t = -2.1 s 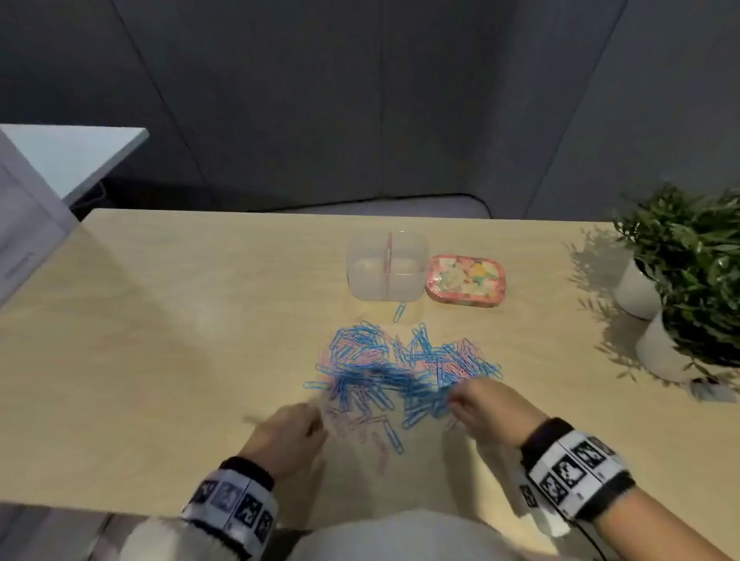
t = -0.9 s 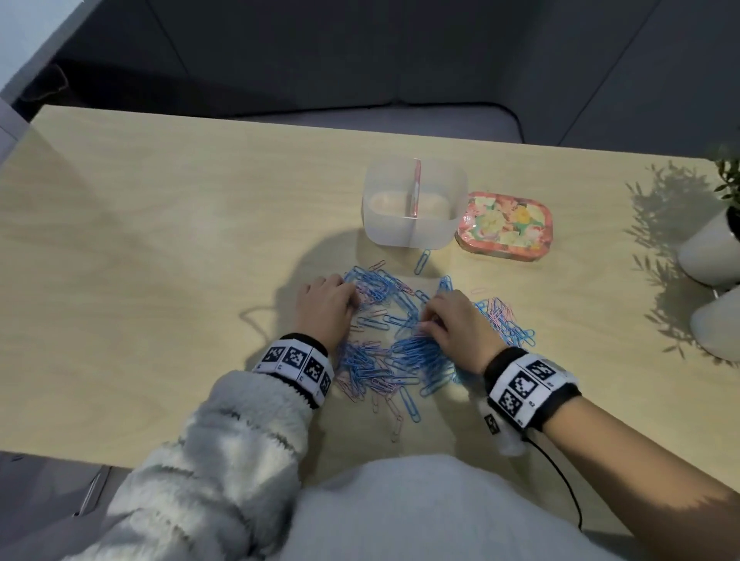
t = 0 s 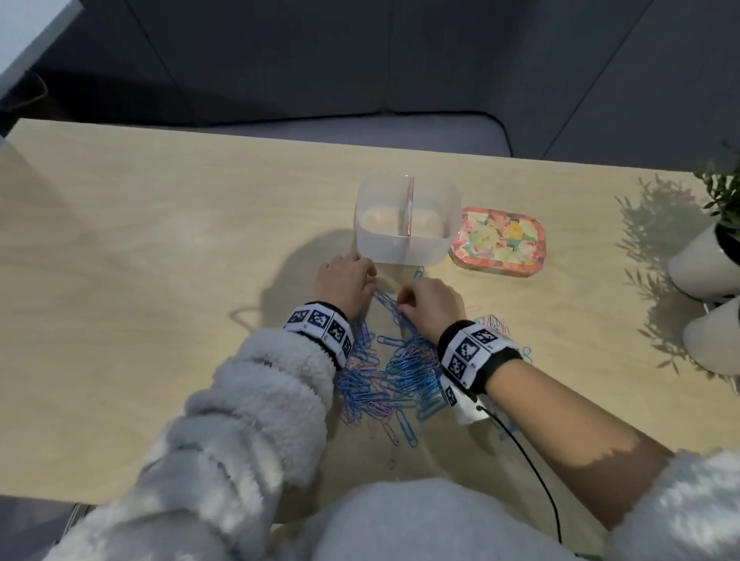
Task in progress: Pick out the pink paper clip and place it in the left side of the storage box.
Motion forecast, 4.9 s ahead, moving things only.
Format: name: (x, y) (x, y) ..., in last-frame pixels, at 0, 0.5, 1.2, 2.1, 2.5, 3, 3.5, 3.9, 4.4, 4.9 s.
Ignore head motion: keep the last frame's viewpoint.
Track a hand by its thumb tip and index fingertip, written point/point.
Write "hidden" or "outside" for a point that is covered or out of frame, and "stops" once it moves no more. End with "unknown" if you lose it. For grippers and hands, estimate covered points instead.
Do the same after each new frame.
pile of blue and pink paper clips: (402, 368) (402, 368) (400, 365) (420, 378) stops
pink paper clip: (399, 303) (387, 221) (370, 219) (370, 219) (370, 219) (370, 219) (370, 219) (370, 219) hidden hidden
small bunch of pink paper clips: hidden hidden hidden hidden hidden (319, 317) (344, 327) (355, 332) (379, 223) (373, 210)
small bunch of pink paper clips: hidden hidden hidden hidden hidden hidden hidden (367, 332) (384, 332) (401, 212)
left hand: (376, 277)/(373, 272) (360, 300)/(363, 297) (302, 310)/(316, 309) (311, 321)/(307, 328) (302, 320)/(312, 322) (324, 319)/(317, 317) (350, 330)/(338, 322) (354, 327)/(346, 321) (378, 221)/(369, 220) (360, 204)/(375, 201)
right hand: (400, 301)/(400, 300) (397, 223)/(386, 218) (337, 338)/(348, 317) (368, 309)/(371, 310) (338, 320)/(333, 320) (375, 287)/(362, 279) (376, 309)/(366, 304) (375, 334)/(370, 333) (398, 331)/(387, 328) (405, 213)/(402, 216)

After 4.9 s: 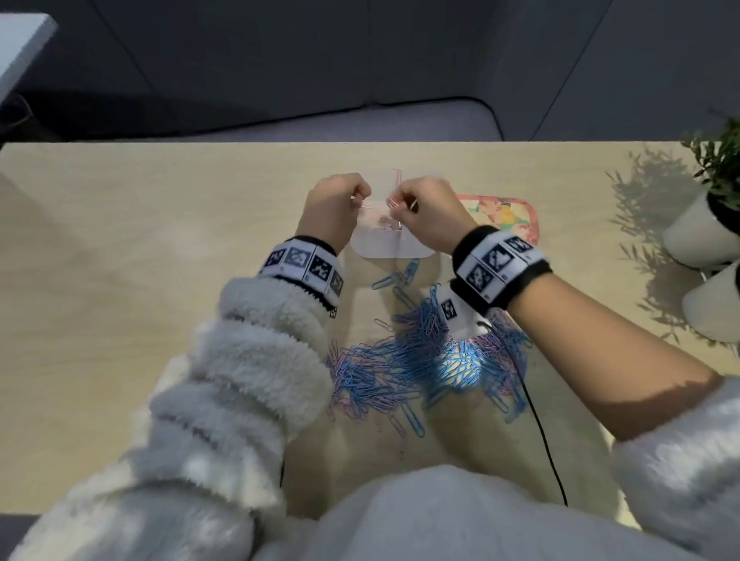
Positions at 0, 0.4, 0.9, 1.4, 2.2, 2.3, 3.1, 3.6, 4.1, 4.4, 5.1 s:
small bunch of pink paper clips: hidden hidden hidden hidden hidden hidden (396, 312) (362, 349) (368, 343) (372, 338) (365, 357)
left hand: (349, 201)/(364, 197) (358, 299)/(365, 290) (381, 322)/(376, 320) (316, 339)/(311, 349) (299, 344)/(298, 350) (295, 337)/(295, 344) (322, 342)/(322, 342) (326, 358)/(313, 364) (332, 353)/(324, 350) (319, 344)/(323, 338) (333, 370)/(324, 378)
right hand: (395, 206)/(392, 210) (396, 233)/(388, 235) (406, 277)/(406, 280) (343, 340)/(345, 339) (343, 358)/(341, 359) (347, 353)/(347, 353) (391, 302)/(393, 317) (363, 353)/(359, 340) (373, 349)/(378, 348) (373, 331)/(356, 330) (369, 354)/(364, 358)

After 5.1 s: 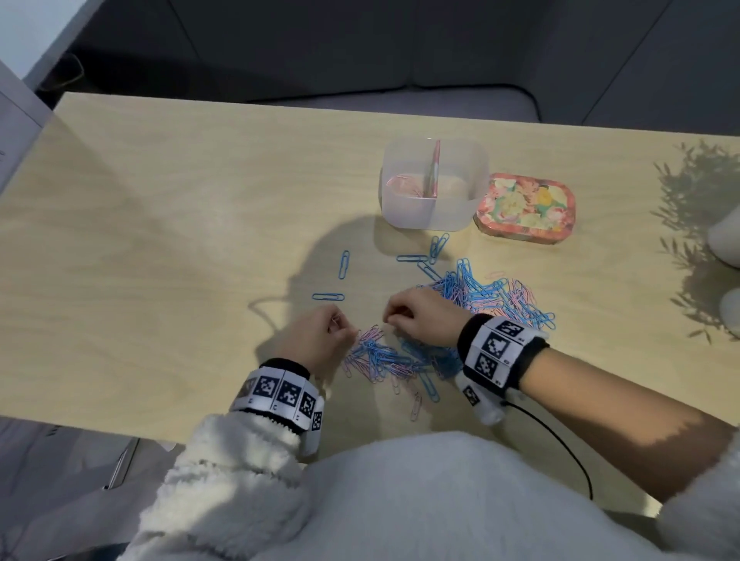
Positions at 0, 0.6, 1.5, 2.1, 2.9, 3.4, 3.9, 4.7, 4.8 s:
pile of blue and pink paper clips: (468, 303) (468, 303) (468, 303) (468, 303) (453, 340) (480, 317) stops
small bunch of pink paper clips: (387, 320) (393, 264) (401, 178) hidden hidden hidden hidden hidden hidden
bunch of pink paper clips: hidden hidden hidden hidden (386, 371) (386, 371) (386, 371) (376, 368) (372, 365)
left hand: (355, 329)/(346, 336) (363, 304)/(358, 306) (379, 175)/(387, 175) (356, 359)/(353, 350) (345, 341)/(350, 330) (365, 368)/(371, 359) (353, 373)/(361, 363) (392, 390)/(364, 343) (382, 381)/(371, 345)
right hand: (392, 318)/(386, 322) (397, 339)/(398, 337) (404, 176)/(409, 172) (383, 330)/(380, 328) (437, 292)/(435, 281) (398, 352)/(397, 352) (416, 386)/(411, 381) (393, 352)/(391, 348) (388, 358)/(386, 353)

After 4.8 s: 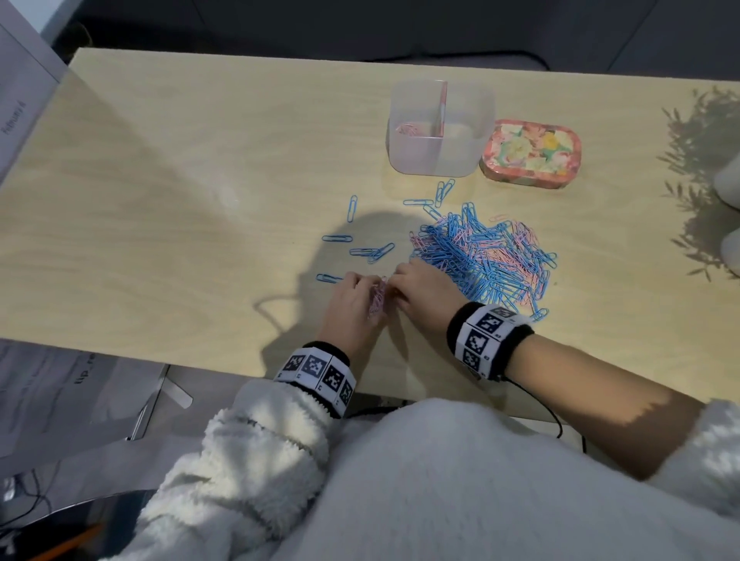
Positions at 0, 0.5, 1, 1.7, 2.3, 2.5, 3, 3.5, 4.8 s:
bunch of pink paper clips: (379, 296) (385, 299) (384, 298) (419, 122) (418, 129) stops
small bunch of pink paper clips: hidden hidden hidden (382, 294) (391, 220) (416, 131) (434, 123) hidden hidden
left hand: (389, 314)/(378, 282) (388, 321)/(367, 289) (377, 304)/(378, 296) (376, 293)/(379, 289) (386, 222)/(388, 220) (406, 136)/(413, 135) (420, 121)/(433, 118) (414, 307)/(414, 296) (385, 243)/(401, 246)
right hand: (394, 292)/(392, 290) (391, 315)/(393, 283) (400, 293)/(396, 292) (424, 134)/(426, 132) (420, 271)/(418, 269) (407, 308)/(418, 290) (418, 295)/(421, 305) (479, 273)/(467, 273) (490, 245)/(475, 242)

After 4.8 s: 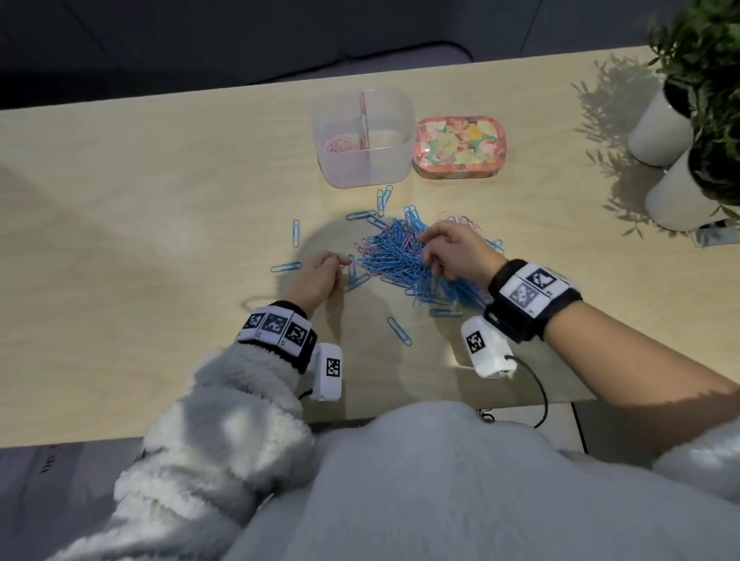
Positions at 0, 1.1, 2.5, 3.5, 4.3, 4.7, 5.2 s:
pile of blue and pink paper clips: (419, 257) (419, 257) (419, 257) (419, 257) (419, 257) (419, 257) (438, 260)
left hand: (334, 264)/(350, 264) (337, 235)/(344, 239) (356, 232)/(361, 238) (343, 157)/(342, 160) (331, 209)/(343, 208) (357, 281)/(360, 278) (381, 276)/(375, 263)
right hand: (436, 247)/(421, 246) (370, 243)/(378, 242) (394, 235)/(398, 236) (398, 233)/(403, 235) (333, 112)/(323, 122) (384, 233)/(377, 237) (430, 244)/(429, 245)

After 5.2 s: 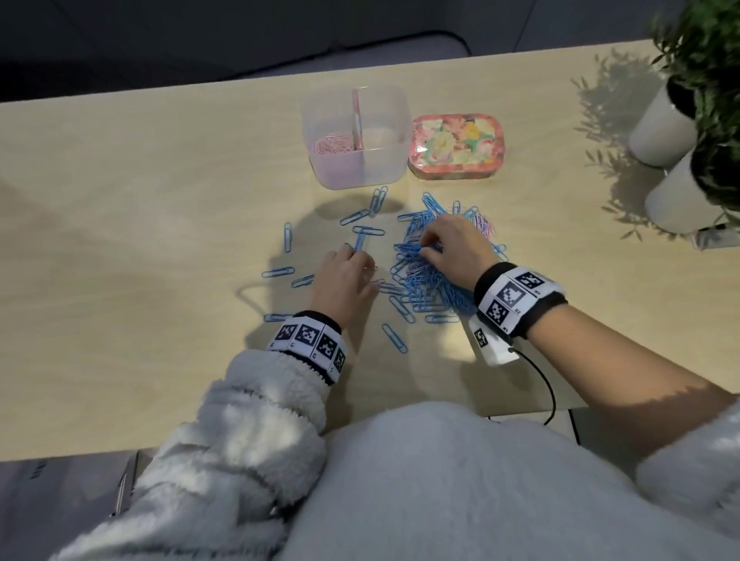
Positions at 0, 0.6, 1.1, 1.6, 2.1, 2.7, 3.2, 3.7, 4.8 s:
pile of blue and pink paper clips: (434, 266) (448, 255) stops
left hand: (376, 281)/(370, 267) (353, 293)/(353, 284) (356, 287)/(353, 281) (393, 261)/(393, 273) (383, 295)/(378, 294) (406, 263)/(399, 265) (429, 278)/(435, 274) (467, 300)/(462, 301) (474, 285)/(466, 284)
right hand: (425, 248)/(424, 248) (406, 279)/(400, 282) (424, 264)/(411, 265) (435, 315)/(436, 305) (486, 304)/(484, 302) (508, 283)/(509, 280) (527, 288)/(520, 288) (518, 304)/(518, 307) (541, 286)/(522, 279)

